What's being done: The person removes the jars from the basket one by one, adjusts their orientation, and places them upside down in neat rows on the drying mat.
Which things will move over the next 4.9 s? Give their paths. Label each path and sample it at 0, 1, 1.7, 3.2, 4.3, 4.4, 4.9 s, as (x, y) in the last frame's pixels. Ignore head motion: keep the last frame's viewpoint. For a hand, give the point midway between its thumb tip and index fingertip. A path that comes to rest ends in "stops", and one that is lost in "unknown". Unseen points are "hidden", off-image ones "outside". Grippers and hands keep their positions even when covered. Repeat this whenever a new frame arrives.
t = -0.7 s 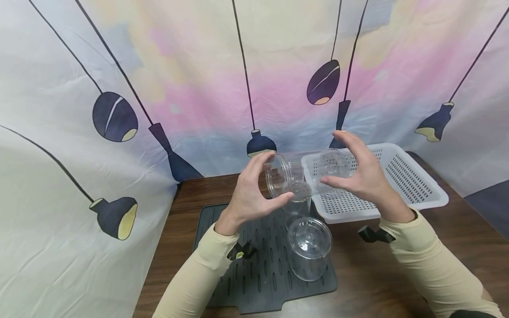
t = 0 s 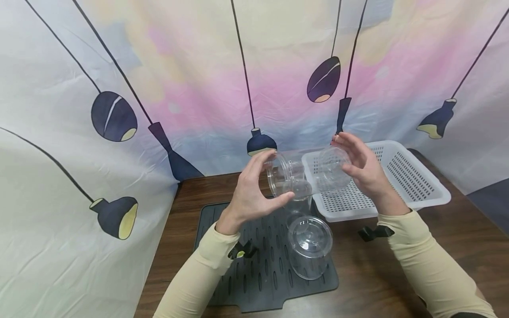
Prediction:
clear plastic jar: (309, 171) (309, 171) (308, 171) (308, 170) (306, 166) (306, 166) (301, 164)
right hand: (332, 149) (339, 157) (335, 159) (332, 160) (327, 154) (325, 153) (320, 150)

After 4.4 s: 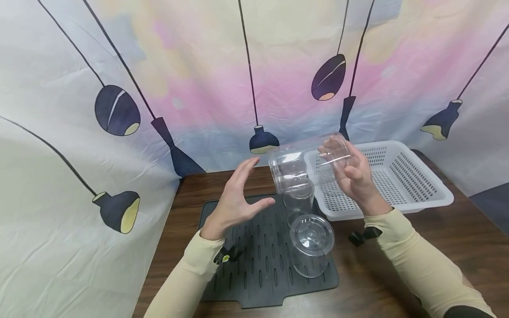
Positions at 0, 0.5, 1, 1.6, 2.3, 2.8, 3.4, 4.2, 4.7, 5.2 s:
clear plastic jar: (309, 164) (305, 162) (300, 162) (297, 162) (292, 162) (289, 163) (284, 166) (277, 167) (273, 170) (270, 174)
left hand: (261, 179) (253, 192) (246, 204) (241, 214) (239, 229) (238, 233) unknown
right hand: (329, 152) (325, 149) (322, 148) (319, 148) (311, 148) (306, 150) (293, 154) (282, 155) (274, 156) (268, 162)

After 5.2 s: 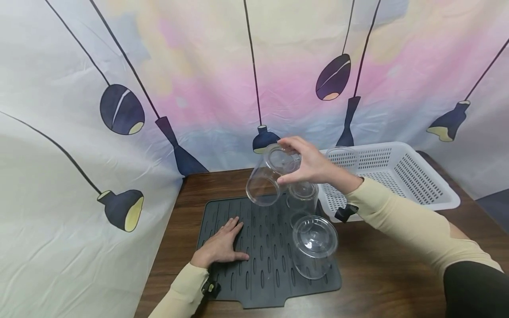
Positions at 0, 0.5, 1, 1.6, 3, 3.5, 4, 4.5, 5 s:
clear plastic jar: (273, 174) (271, 178) (270, 183) (268, 187) (269, 194) (268, 199) (268, 201) stops
right hand: (272, 162) (267, 167) (265, 171) (260, 176) (259, 185) (256, 189) (255, 192) stops

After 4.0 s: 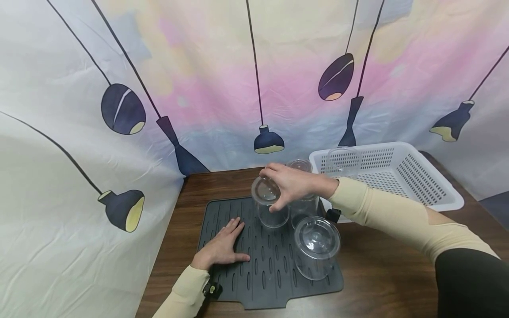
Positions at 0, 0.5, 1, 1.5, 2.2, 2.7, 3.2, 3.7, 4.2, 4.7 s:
right hand: (257, 192) (257, 194) (257, 195) (259, 195) (259, 192) (257, 188) (261, 176) (273, 160) (287, 149) (301, 144)

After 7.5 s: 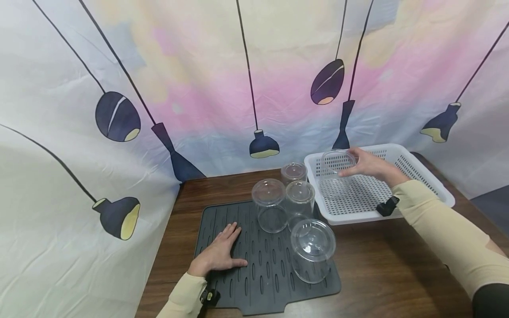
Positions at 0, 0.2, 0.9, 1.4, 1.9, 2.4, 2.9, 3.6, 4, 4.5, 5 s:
clear plastic jar: (336, 174) (336, 173) (336, 172) (341, 170) (347, 166) (352, 162) (354, 160) (352, 159) (351, 158) (347, 157) (341, 157)
right hand: (338, 162) (336, 163) (335, 162) (340, 157) (343, 151) (344, 146) (344, 145) (340, 144) (337, 145) (333, 146) (326, 148)

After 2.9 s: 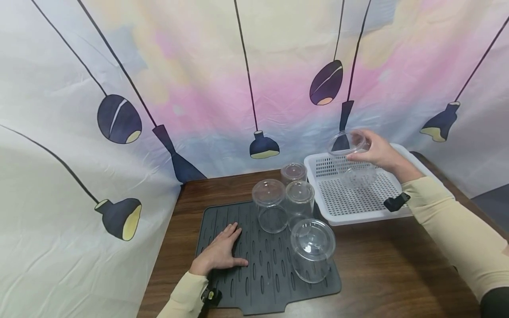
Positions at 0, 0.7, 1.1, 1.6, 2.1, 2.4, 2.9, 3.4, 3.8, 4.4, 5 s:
clear plastic jar: (353, 160) (351, 159) (349, 158) (345, 157) (339, 157) (334, 158) (324, 159) (314, 158) (305, 160) (299, 163) (293, 166)
left hand: (239, 247) (237, 230) (236, 214) (239, 203) (243, 193) (246, 187) (251, 178) (256, 170) (263, 165) (272, 161) (277, 159)
right hand: (343, 145) (339, 144) (336, 145) (332, 146) (324, 149) (320, 150) (311, 151) (304, 154) (298, 158) (292, 161) (287, 164)

